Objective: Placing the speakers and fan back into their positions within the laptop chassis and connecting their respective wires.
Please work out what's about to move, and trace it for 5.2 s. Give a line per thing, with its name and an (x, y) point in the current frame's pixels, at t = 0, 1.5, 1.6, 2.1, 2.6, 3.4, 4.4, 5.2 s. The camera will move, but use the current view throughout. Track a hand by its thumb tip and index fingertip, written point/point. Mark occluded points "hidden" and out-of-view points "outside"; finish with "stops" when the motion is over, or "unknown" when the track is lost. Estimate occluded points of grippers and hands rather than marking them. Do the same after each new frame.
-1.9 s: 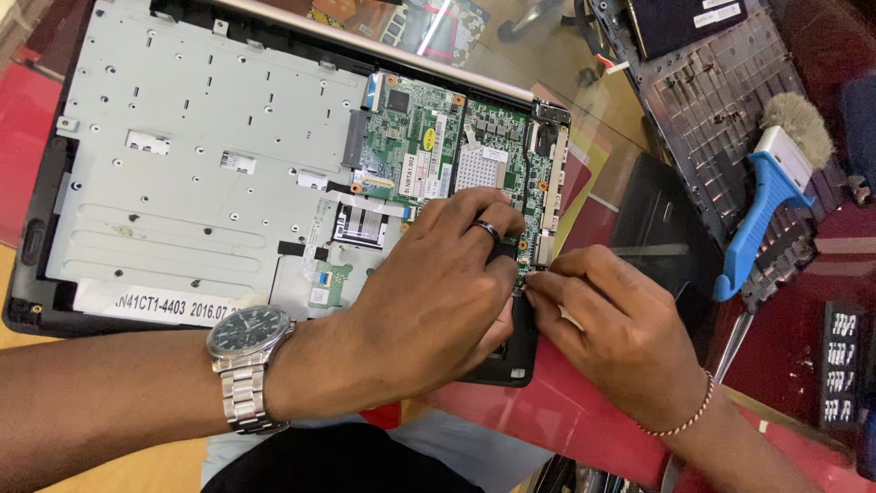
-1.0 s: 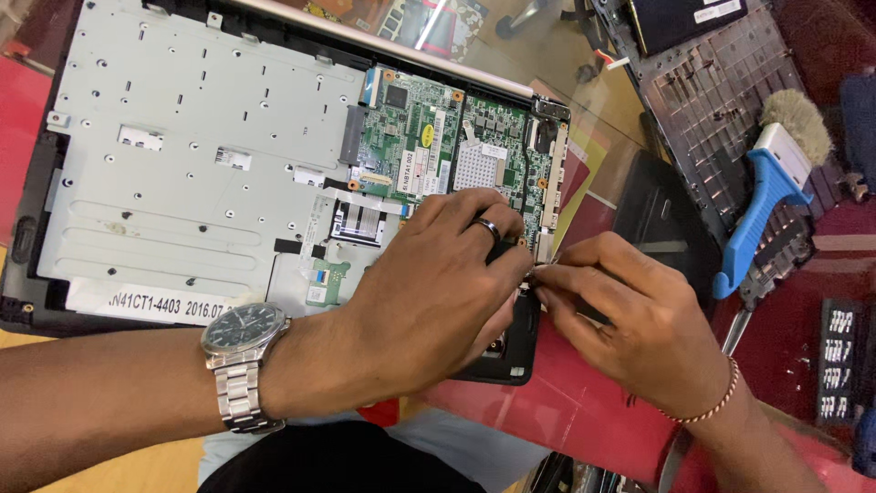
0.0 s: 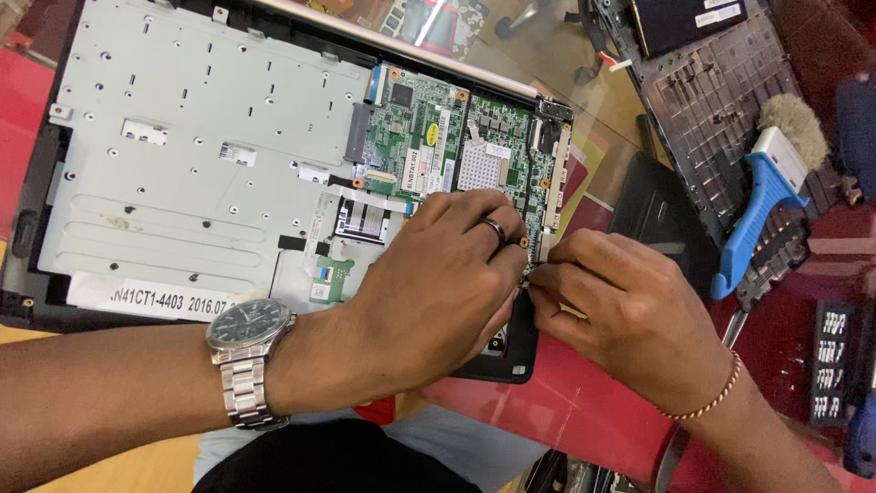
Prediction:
right hand: (530, 280)/(541, 285) (528, 292)/(530, 279) (527, 291)/(534, 279) (527, 286)/(543, 280) (548, 295)/(556, 279) (529, 288)/(545, 282) (533, 291)/(545, 286) (552, 290)/(551, 278)

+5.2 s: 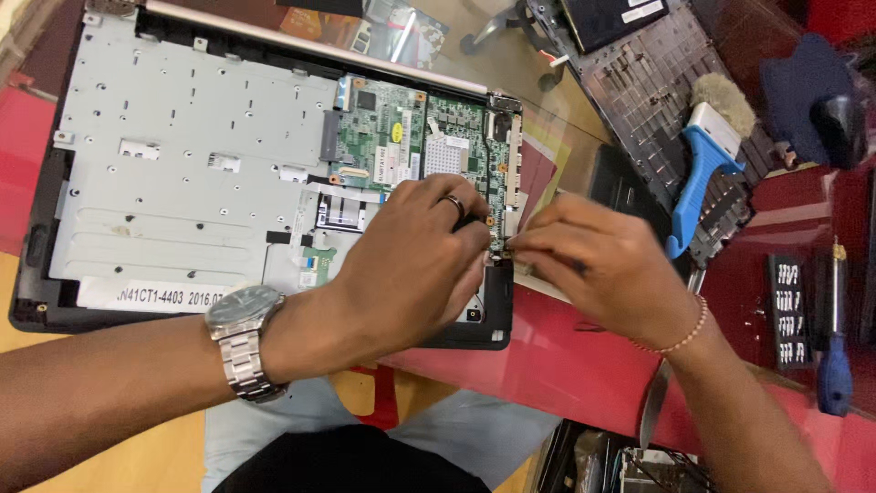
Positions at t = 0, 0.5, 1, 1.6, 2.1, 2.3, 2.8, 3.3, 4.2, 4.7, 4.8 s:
left hand: (485, 260)/(482, 241) (451, 348)/(441, 297) (442, 342)/(430, 313) (451, 350)/(447, 326) (439, 342)/(435, 316) (435, 335)/(430, 312) (439, 345)/(435, 312) (441, 336)/(438, 318) (439, 334)/(434, 309) stops
right hand: (515, 257)/(512, 245) (535, 308)/(531, 284) (522, 322)/(526, 283) (518, 332)/(527, 282) (514, 330)/(522, 278) (515, 326)/(523, 280) (516, 325)/(521, 268) stops

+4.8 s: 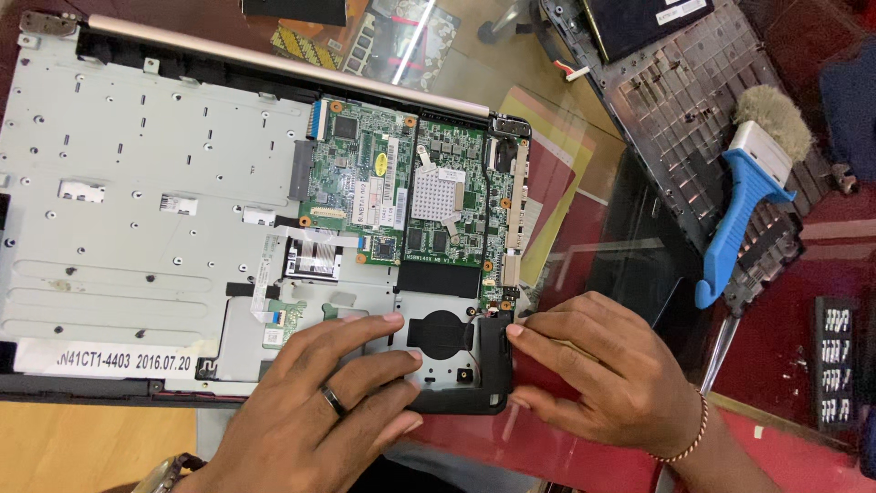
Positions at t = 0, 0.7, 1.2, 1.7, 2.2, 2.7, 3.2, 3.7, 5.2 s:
left hand: (421, 414)/(412, 387) (411, 417)/(409, 389) (382, 429)/(373, 398) (363, 423)/(365, 409) (374, 410)/(382, 389) (374, 416)/(383, 400) (382, 414)/(388, 398) (381, 407)/(390, 391) (460, 455)/(445, 412)
right hand: (507, 391)/(513, 330) (508, 395)/(511, 333) (504, 402)/(500, 359) (505, 394)/(496, 359) (512, 402)/(503, 360) (506, 392)/(499, 361) (505, 391)/(497, 379) stops

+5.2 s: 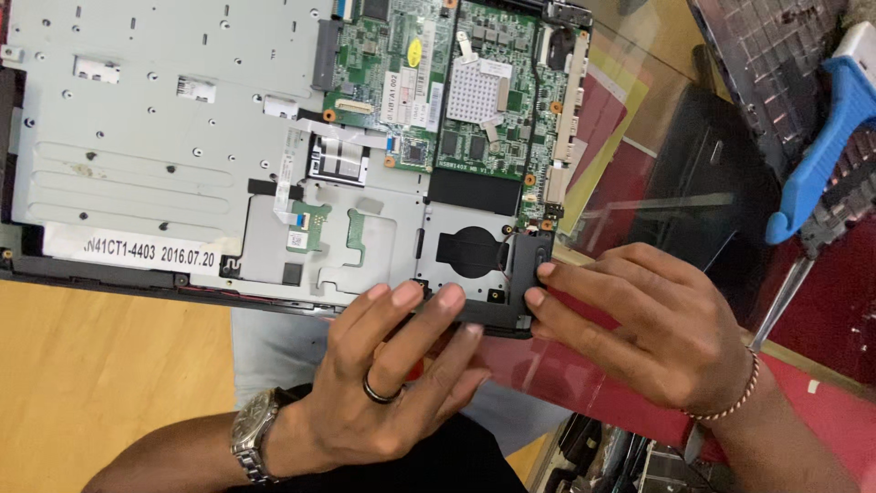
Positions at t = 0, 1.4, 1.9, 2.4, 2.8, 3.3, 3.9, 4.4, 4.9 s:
left hand: (486, 374)/(473, 329) (483, 367)/(468, 333) (467, 351)/(466, 331) (451, 336)/(430, 305) (439, 332)/(445, 304) (450, 333)/(446, 302) (410, 304)/(427, 283) (434, 332)/(438, 299) (459, 326)/(474, 282)

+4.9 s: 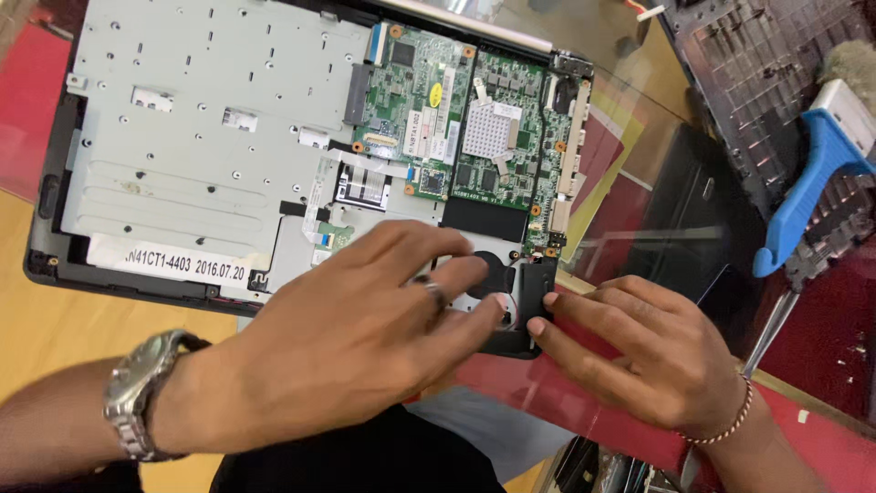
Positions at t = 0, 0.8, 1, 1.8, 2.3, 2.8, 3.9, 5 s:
left hand: (472, 340)/(489, 299) (468, 286)/(464, 280) (463, 276)/(454, 277) (454, 326)/(465, 282) (446, 302)/(466, 273) (408, 315)/(406, 315) (466, 273)/(503, 288) (452, 320)/(468, 312)
right hand: (548, 340)/(538, 331) (544, 338)/(534, 332) (546, 334)/(534, 330) (542, 337)/(516, 324) (543, 336)/(518, 324) (547, 344)/(517, 323) (546, 337)/(527, 326) (560, 340)/(535, 329)

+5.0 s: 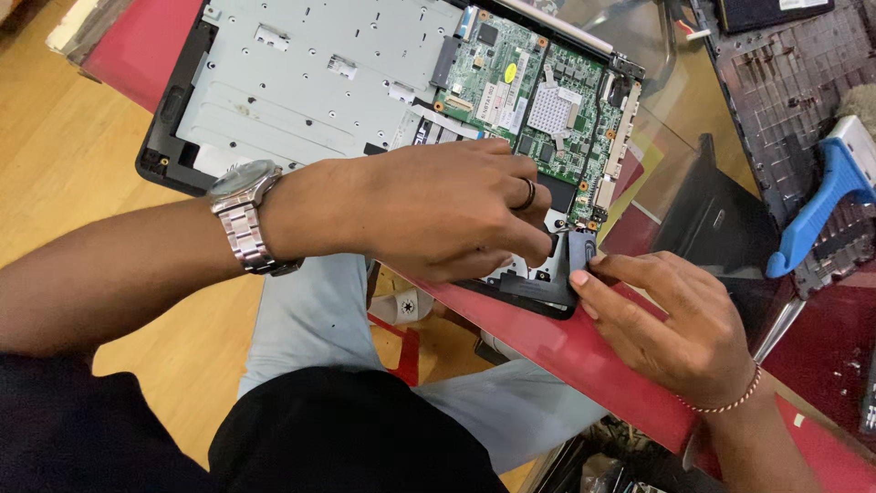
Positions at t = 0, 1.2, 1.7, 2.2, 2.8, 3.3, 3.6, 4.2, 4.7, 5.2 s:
black L-shaped laptop speaker: (579, 264) (582, 270) (580, 269) (586, 269) (594, 269) (602, 271) (601, 269) (603, 265) (598, 266) (588, 267)
left hand: (509, 261)/(523, 257) (505, 265)/(498, 262) (494, 274)/(503, 269) (504, 281)/(496, 272) (531, 275)/(561, 249) (528, 297)/(548, 278) (507, 332)/(502, 292) (563, 362)/(569, 302) (583, 376)/(573, 318) (569, 370)/(563, 330)
right hand: (600, 295)/(580, 280) (594, 302)/(575, 293) (590, 305)/(568, 297) (594, 298)/(574, 292) (615, 300)/(596, 290) (619, 295)/(609, 283) (618, 293)/(611, 280) (618, 287)/(612, 278) (613, 291)/(608, 277) (594, 298)/(595, 281)

